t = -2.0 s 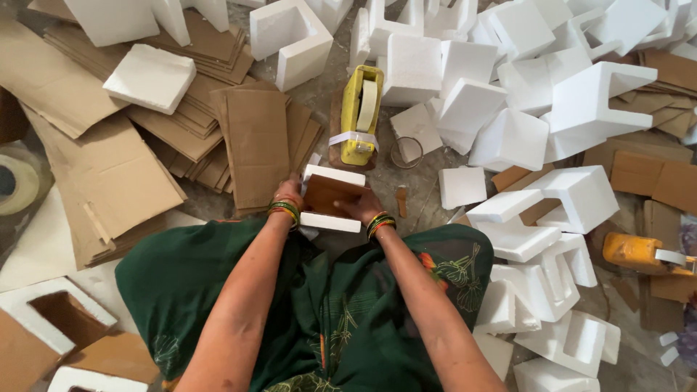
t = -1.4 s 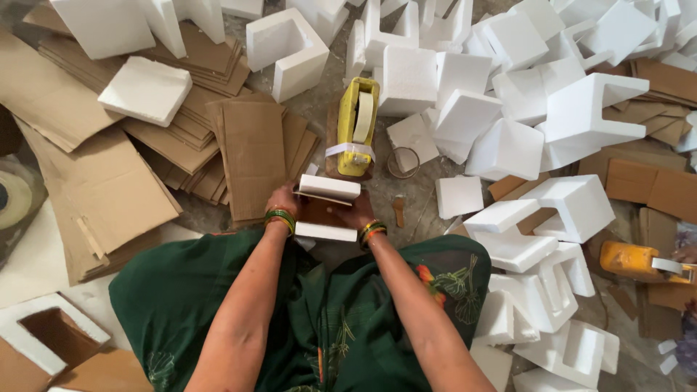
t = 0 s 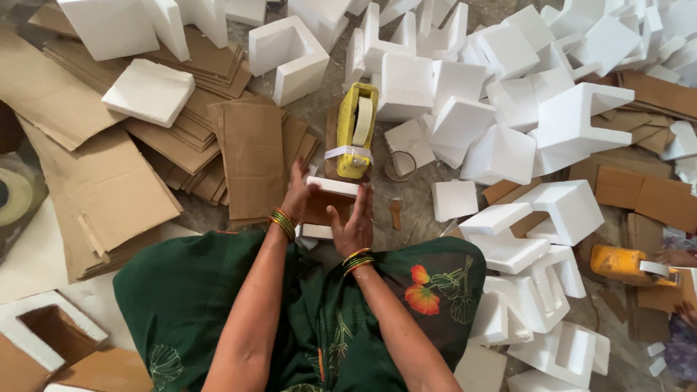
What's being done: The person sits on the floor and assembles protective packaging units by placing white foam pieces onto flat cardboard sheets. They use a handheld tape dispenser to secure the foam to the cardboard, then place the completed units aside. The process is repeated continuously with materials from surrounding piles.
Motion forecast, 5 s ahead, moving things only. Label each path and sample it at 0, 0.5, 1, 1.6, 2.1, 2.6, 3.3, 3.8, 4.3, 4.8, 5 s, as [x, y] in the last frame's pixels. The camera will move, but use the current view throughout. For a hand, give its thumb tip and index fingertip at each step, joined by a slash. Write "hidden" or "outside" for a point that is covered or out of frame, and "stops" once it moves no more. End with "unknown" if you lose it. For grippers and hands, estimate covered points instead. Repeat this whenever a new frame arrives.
U-shaped white foam piece with cardboard lining: [327, 207] [325, 206] [328, 203] [320, 205] [321, 205] [318, 206] [316, 211] [318, 211] [332, 218] [455, 232] [447, 229]
long brown cardboard strip: [111, 191] [111, 191] [111, 191] [111, 191] [111, 191] [111, 191] [87, 196] [50, 163] [135, 220] [252, 229] [213, 179]
left hand: [323, 184]/[304, 157] [325, 177]/[324, 156] [321, 164]/[297, 165] [303, 195]/[292, 177] [306, 191]/[308, 177] [309, 196]/[306, 173] [177, 186]/[120, 163] [120, 192]/[75, 188] [24, 209]/[37, 217] [180, 209]/[188, 191] [138, 203]/[140, 198]
right hand: [329, 206]/[366, 182] [321, 213]/[340, 180] [322, 215]/[347, 180] [338, 206]/[345, 179] [323, 213]/[342, 183] [315, 243]/[327, 198] [313, 240]/[329, 204] [313, 240]/[328, 207] [324, 239]/[340, 219] [459, 242]/[475, 237] [446, 240]/[466, 238]

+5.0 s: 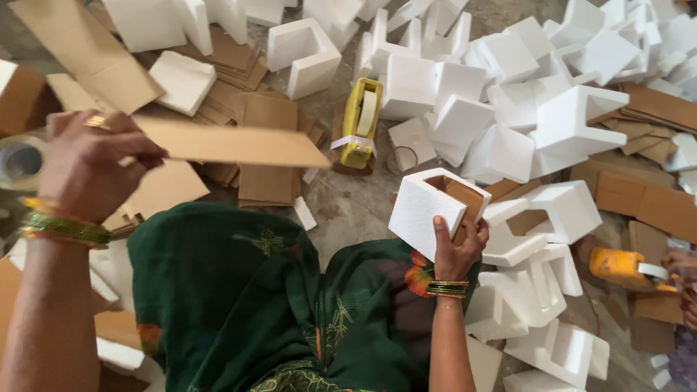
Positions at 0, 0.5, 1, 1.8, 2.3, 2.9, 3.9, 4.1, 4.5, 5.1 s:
U-shaped white foam piece with cardboard lining: [438, 210] [421, 207] [430, 201] [365, 203] [354, 198] [361, 201] [360, 203] [353, 204] [347, 202] [346, 200]
long brown cardboard strip: [223, 144] [218, 161] [243, 181] [281, 190] [278, 194] [274, 182] stops
brown cardboard wrapping strip: hidden hidden hidden [326, 207] [319, 208] [341, 212] [332, 198] [328, 200] [331, 215] [335, 238]
left hand: [158, 166]/[160, 162] [196, 201]/[194, 130] [213, 221]/[222, 145] [325, 228]/[303, 185] [315, 212]/[298, 194] [346, 215]/[343, 181] [350, 222]/[348, 224] [353, 225]/[351, 225] [356, 232]/[352, 224] [339, 169]/[338, 156]
right hand: [436, 219]/[456, 220] [418, 218]/[439, 217] [431, 214]/[453, 207] [347, 201]/[375, 200] [334, 196]/[363, 194] [372, 190]/[383, 185] [395, 194]/[399, 191] [382, 191]/[384, 190] [350, 187]/[361, 178] [348, 179]/[356, 170]

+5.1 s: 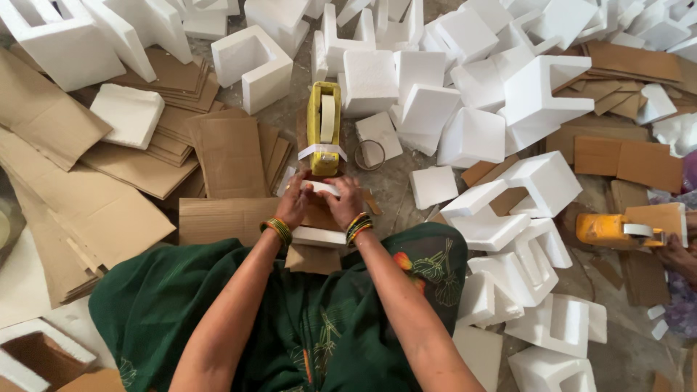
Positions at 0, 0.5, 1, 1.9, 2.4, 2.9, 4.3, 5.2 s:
left hand: [307, 184]/[305, 169] [307, 182]/[305, 174] [308, 194]/[315, 170] [316, 194]/[323, 184] [316, 195]/[324, 184] [326, 208]/[315, 183] [326, 214]/[316, 192] [295, 210]/[300, 190]
right hand: [319, 192]/[327, 181] [326, 196]/[325, 174] [326, 195]/[325, 172] [325, 154]/[332, 153] [338, 217]/[337, 214] [327, 211]/[338, 203] [333, 197]/[333, 196] [327, 222]/[332, 211]

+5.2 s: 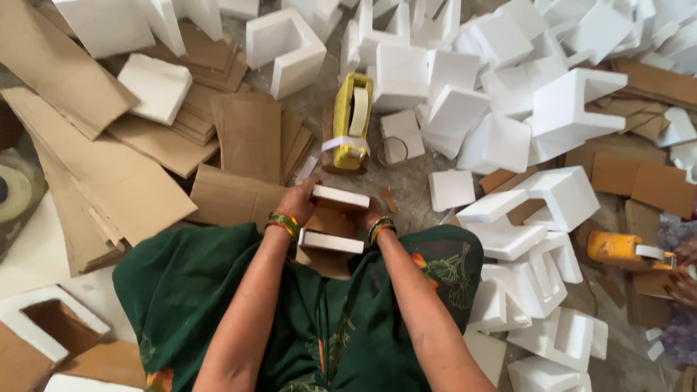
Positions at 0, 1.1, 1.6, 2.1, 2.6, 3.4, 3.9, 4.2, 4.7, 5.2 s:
U-shaped white foam piece with cardboard lining: [334, 220] [346, 222] [348, 219] [344, 220] [345, 223] [346, 228] [349, 221] [335, 194] [328, 185] [364, 210]
brown cardboard wrapping strip: [326, 261] [335, 264] [336, 262] [334, 260] [335, 261] [334, 265] [336, 266] [341, 257] [305, 157] [321, 209]
left hand: [313, 202]/[321, 183] [327, 198]/[328, 183] [328, 197]/[329, 183] [338, 210]/[334, 184] [336, 207]/[338, 190] [339, 209]/[339, 188] [332, 207]/[328, 184] [316, 185]/[310, 174] [290, 174]/[279, 168] [307, 186]/[301, 169]
right hand: [341, 216]/[346, 206] [333, 210]/[332, 206] [343, 213]/[342, 208] [337, 213]/[338, 214] [349, 166]/[353, 167] [339, 189]/[347, 186] [402, 208]/[396, 205] [400, 202]/[367, 206] [385, 194]/[364, 195] [386, 198]/[379, 173]

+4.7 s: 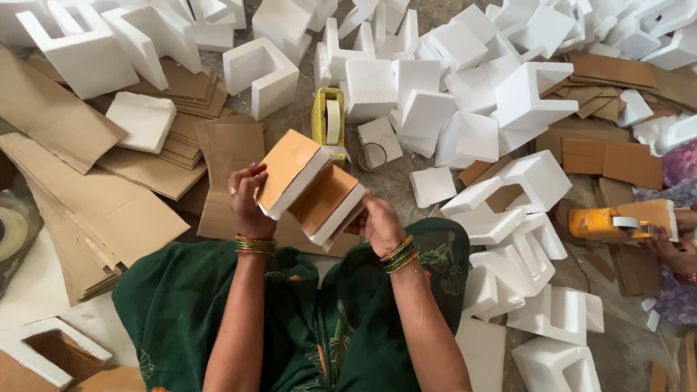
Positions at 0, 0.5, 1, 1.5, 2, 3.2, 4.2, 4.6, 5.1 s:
U-shaped white foam piece with cardboard lining: [311, 191] [350, 214] [327, 217] [326, 221] [332, 217] [332, 217] [338, 225] [341, 222] [342, 222]
brown cardboard wrapping strip: [288, 167] [309, 216] [326, 253] [321, 258] [323, 252] hidden hidden [334, 258] [336, 257]
left hand: [275, 183]/[264, 178] [293, 195]/[286, 181] [314, 188]/[313, 176] [320, 190]/[321, 185] [326, 201]/[331, 188] [332, 206]/[319, 187] [325, 214]/[324, 190] [319, 207]/[323, 188] [323, 206]/[326, 189]
right hand: [365, 194]/[347, 198] [369, 200]/[360, 178] [341, 206]/[336, 182] [343, 208]/[338, 190] [334, 152]/[336, 156] [330, 177]/[331, 178] [339, 215]/[342, 202] [358, 210]/[361, 198] [339, 157]/[339, 158]

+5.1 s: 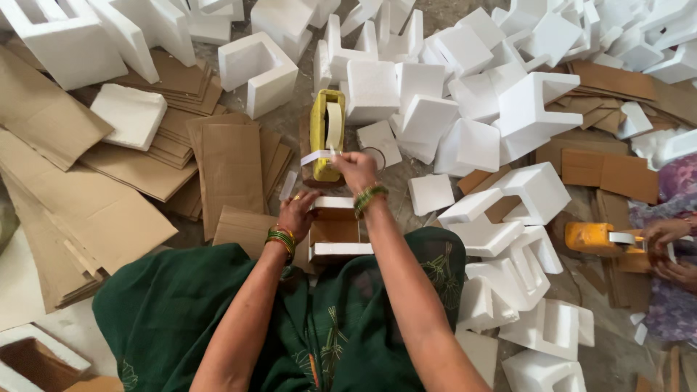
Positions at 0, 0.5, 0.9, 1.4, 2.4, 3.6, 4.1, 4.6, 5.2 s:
U-shaped white foam piece with cardboard lining: [337, 226] [339, 226] [339, 228] [335, 228] [340, 242] [318, 209] [316, 203] [328, 232] [335, 249]
brown cardboard wrapping strip: [329, 262] [328, 262] [329, 262] [329, 263] [314, 262] [315, 246] [312, 245] [291, 223] [297, 240]
left hand: [317, 209]/[320, 192] [313, 212]/[320, 193] [323, 220]/[323, 195] [317, 216]/[318, 204] [323, 237]/[317, 212] [305, 227]/[298, 217] [303, 223]/[296, 213] [308, 257]/[286, 225] [308, 268]/[291, 237]
right hand: [334, 159]/[334, 160] [320, 234]/[322, 230] [330, 230]/[326, 227] [324, 178]/[331, 181] [351, 218]/[332, 206] [318, 258]/[318, 256] [332, 227]/[333, 221] [356, 195]/[348, 196] [331, 189]/[325, 193]

